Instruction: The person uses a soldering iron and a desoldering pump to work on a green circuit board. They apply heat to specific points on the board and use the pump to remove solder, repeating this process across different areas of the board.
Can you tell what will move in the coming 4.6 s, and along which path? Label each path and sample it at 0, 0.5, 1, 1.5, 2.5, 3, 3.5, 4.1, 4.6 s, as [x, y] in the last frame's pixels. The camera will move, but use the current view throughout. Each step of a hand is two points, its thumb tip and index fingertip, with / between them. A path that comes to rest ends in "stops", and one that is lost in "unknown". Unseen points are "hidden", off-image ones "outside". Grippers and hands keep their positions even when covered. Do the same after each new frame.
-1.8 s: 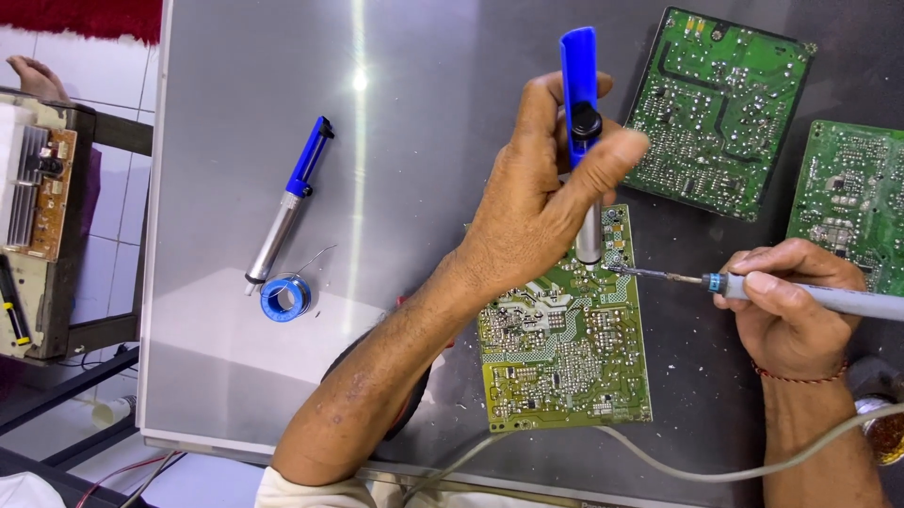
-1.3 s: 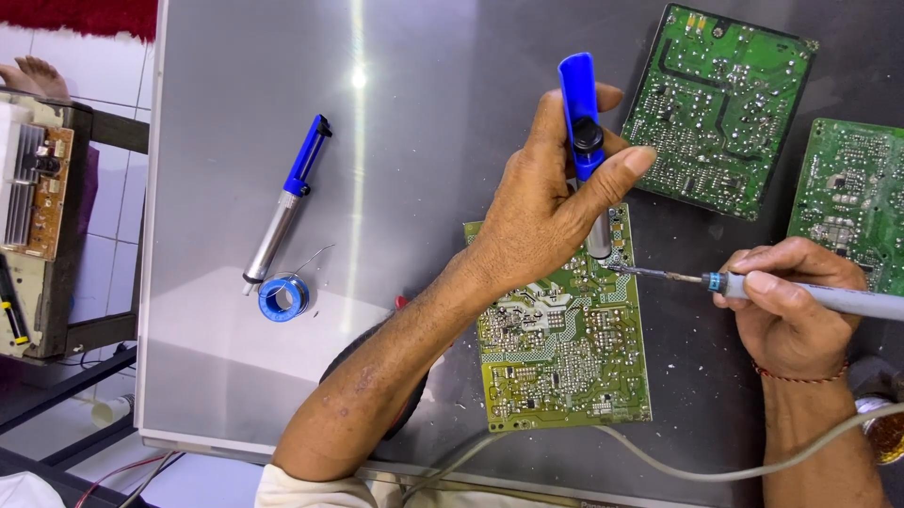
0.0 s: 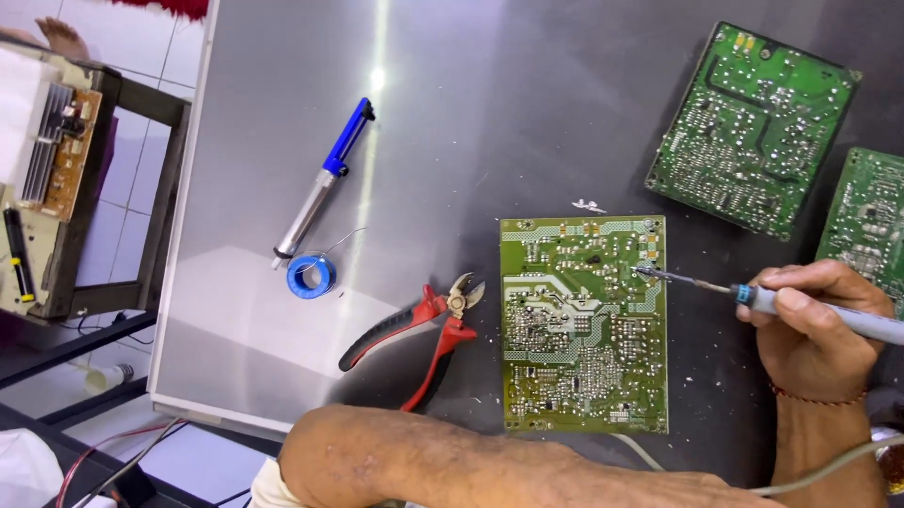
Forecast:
blue and silver desoldering pump: [697, 209] [737, 229] [608, 134] [618, 146] [616, 141] [602, 123] [575, 137] [612, 117] [642, 134]
gray-handled soldering iron: [784, 303] [852, 320] [792, 313] [783, 302] stops
right hand: [787, 296]/[774, 282] [818, 284]/[796, 255] [793, 306]/[780, 291] [780, 293]/[769, 281] stops

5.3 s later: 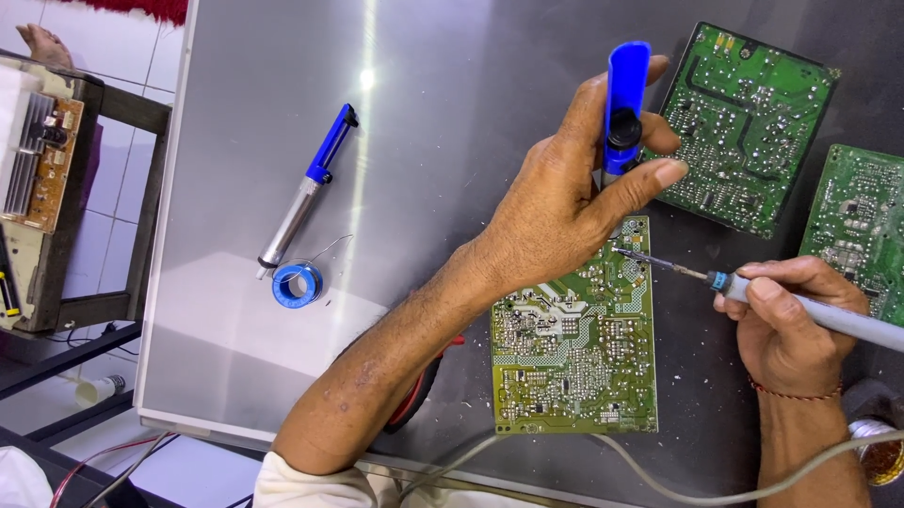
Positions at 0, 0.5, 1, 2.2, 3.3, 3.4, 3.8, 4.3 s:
blue and silver desoldering pump: [620, 145] [618, 143] [627, 150] [613, 149] [579, 123] [588, 128] [618, 154] [638, 179]
gray-handled soldering iron: [763, 295] [763, 296] [762, 295] [766, 299] [781, 294] [781, 294] [785, 301] [789, 303]
left hand: [674, 170]/[655, 62] [672, 169]/[653, 62] [678, 176]/[665, 73] [659, 156]/[645, 115] [641, 126]/[625, 64] [648, 133]/[630, 73] [672, 163]/[658, 108] [702, 190]/[687, 132]
right hand: [759, 285]/[750, 272] [759, 285]/[749, 272] [758, 284]/[747, 272] [758, 287]/[747, 273] [778, 287]/[772, 274] [781, 287]/[775, 275] [781, 292]/[774, 282] [770, 285]/[766, 276]

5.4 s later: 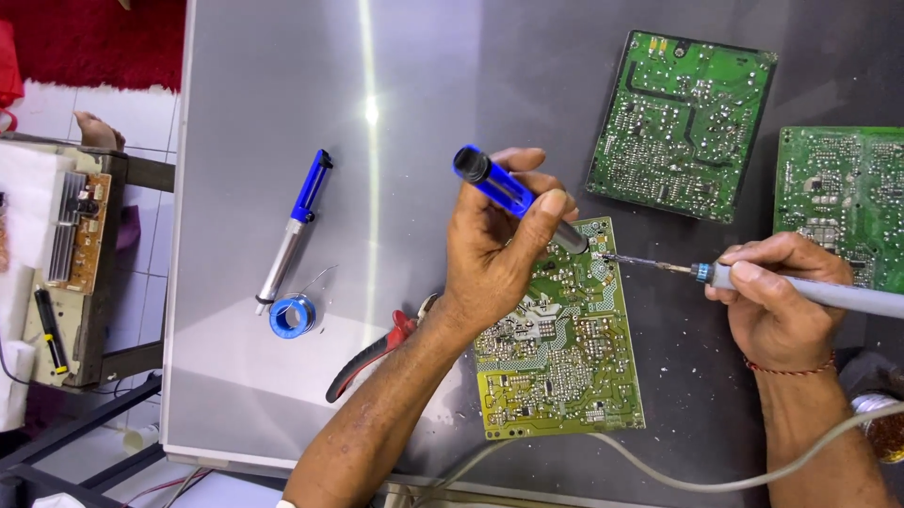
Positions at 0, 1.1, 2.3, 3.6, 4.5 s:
left hand: [554, 201]/[538, 161] [546, 214]/[530, 176] stops

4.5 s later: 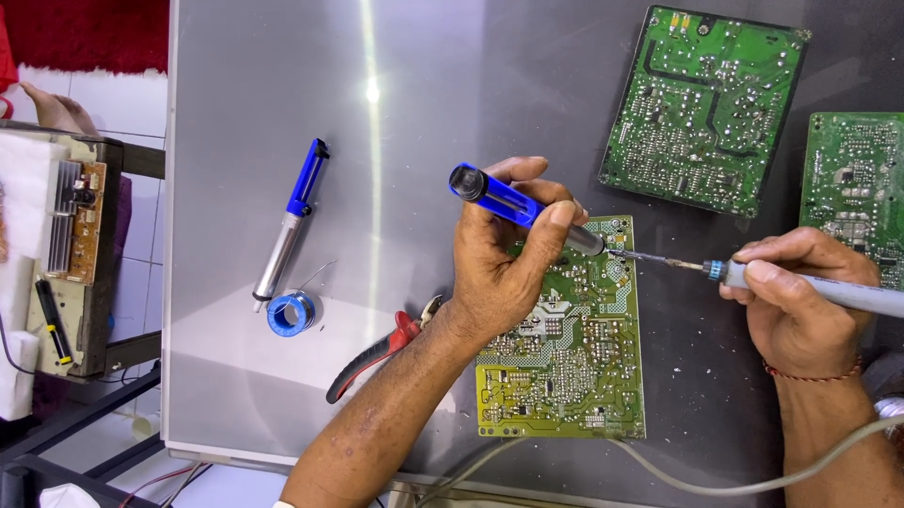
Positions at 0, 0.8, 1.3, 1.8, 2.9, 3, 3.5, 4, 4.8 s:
blue and silver desoldering pump: [528, 212] [529, 213] [527, 215] [517, 210] [524, 154] [522, 153] [531, 167] [535, 171] [506, 157]
gray-handled soldering iron: [763, 279] [764, 279] [770, 280] [775, 280] [748, 286] [744, 287] [739, 299] [737, 292] [746, 266]
left hand: [560, 212]/[540, 170] [559, 214]/[540, 172] [557, 213]/[539, 172] [551, 209]/[528, 168] [570, 167]/[559, 126] [566, 166]/[557, 123] [573, 182]/[561, 146] [576, 187]/[565, 154] [546, 171]/[536, 132]
right hand: [756, 266]/[748, 252] [756, 265]/[747, 250] [762, 265]/[754, 253] [760, 265]/[752, 252] [727, 276]/[723, 258] [725, 279]/[721, 260] [733, 292]/[726, 277] [722, 283]/[719, 268] [735, 258]/[731, 242]

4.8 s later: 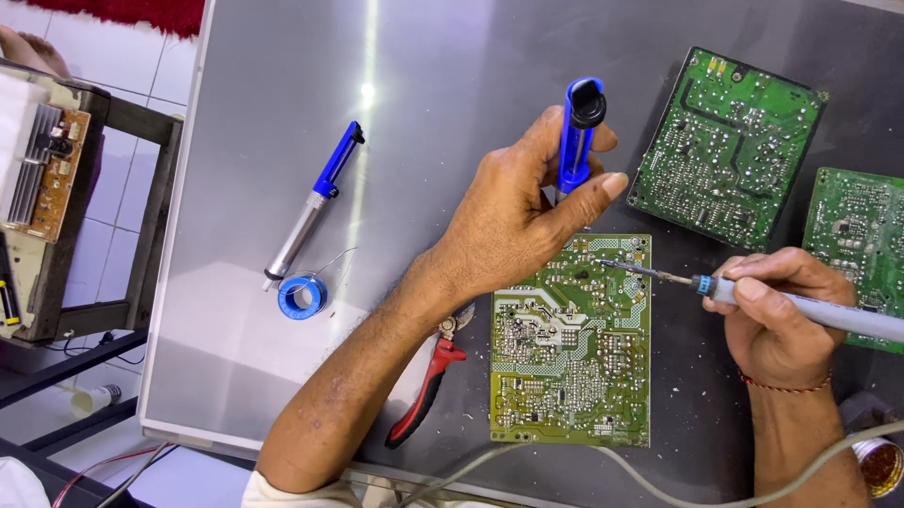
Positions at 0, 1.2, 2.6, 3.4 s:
blue and silver desoldering pump: [573, 165] [572, 164] [574, 172] [591, 190]
gray-handled soldering iron: [756, 298] [734, 298] [722, 302] [731, 302]
left hand: [617, 184]/[602, 145] [613, 181]/[594, 164] [614, 190]/[595, 161] [639, 211]/[619, 197]
right hand: [747, 289]/[743, 274] [720, 288]/[717, 274] [696, 288]/[694, 273] [694, 283]/[688, 273]

